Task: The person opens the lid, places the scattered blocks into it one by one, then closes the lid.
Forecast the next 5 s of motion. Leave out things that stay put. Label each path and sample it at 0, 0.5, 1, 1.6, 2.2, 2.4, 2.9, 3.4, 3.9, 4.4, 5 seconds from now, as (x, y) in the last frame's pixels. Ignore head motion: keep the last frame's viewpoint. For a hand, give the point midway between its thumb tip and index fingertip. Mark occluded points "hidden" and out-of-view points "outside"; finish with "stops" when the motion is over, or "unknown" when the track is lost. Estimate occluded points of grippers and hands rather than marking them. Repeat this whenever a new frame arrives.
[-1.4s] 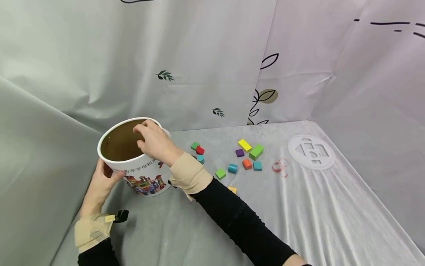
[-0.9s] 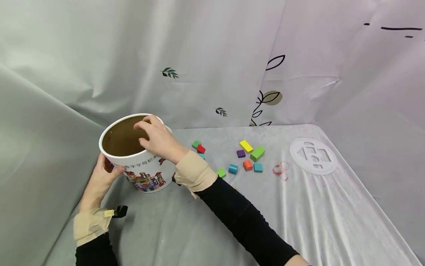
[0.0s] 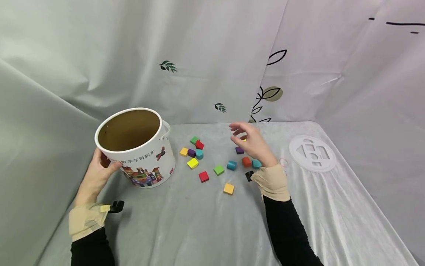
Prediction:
teal blue cylinder block: (232, 166) (232, 166) (232, 166) (231, 164) (230, 159) (229, 156) (215, 137) (162, 116) (131, 126) (134, 135) hidden
right hand: (228, 132) (227, 151) (224, 166) (227, 167) (226, 162) (224, 159) (207, 139) (153, 117) (120, 126) (125, 136) (128, 140)

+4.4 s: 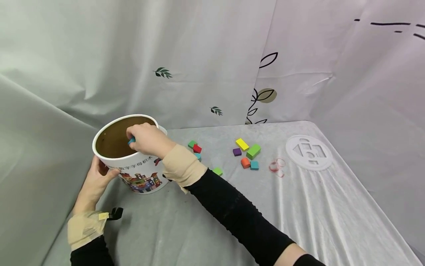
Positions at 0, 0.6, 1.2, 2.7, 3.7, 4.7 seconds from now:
right hand: (123, 142) (126, 146) (123, 140) (231, 144) (231, 155) (226, 152)

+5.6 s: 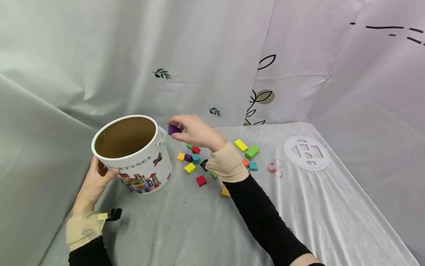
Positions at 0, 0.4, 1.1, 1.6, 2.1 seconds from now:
purple square block: (174, 129) (146, 126) (134, 136) hidden hidden
right hand: (165, 131) (136, 127) (123, 137) (128, 146) (128, 144)

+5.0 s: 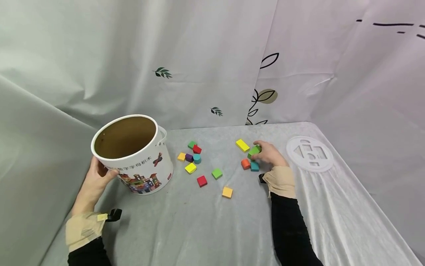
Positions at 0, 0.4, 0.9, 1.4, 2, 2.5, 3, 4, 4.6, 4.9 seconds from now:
long green block: (254, 151) (256, 151) (256, 147) (251, 145) (237, 139) (199, 125) (135, 131) hidden hidden hidden
right hand: (250, 151) (253, 149) (252, 146) (247, 145) (232, 139) (192, 125) (124, 131) (117, 148) (124, 142) (151, 133)

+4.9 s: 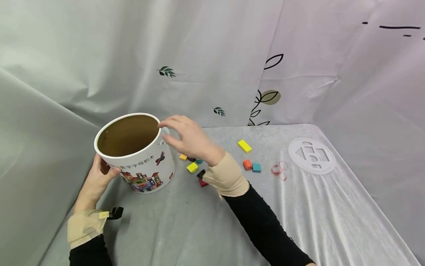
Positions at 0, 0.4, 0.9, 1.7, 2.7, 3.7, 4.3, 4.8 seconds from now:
orange-red block: (247, 165) (247, 165) (247, 165) (247, 166) (243, 157) (243, 152) (233, 145) (206, 121)
right hand: (155, 132) (206, 133) (247, 150) (242, 165) (240, 162) (238, 155) (227, 147) (198, 123)

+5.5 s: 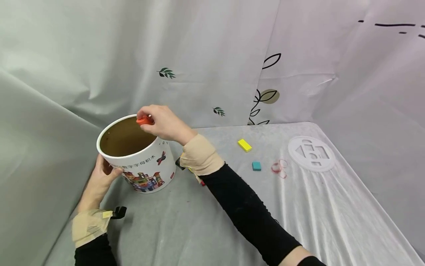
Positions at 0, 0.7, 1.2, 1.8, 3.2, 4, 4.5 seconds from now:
right hand: (135, 122) (128, 136) (131, 135) (191, 118) (247, 141) (243, 146) (244, 144)

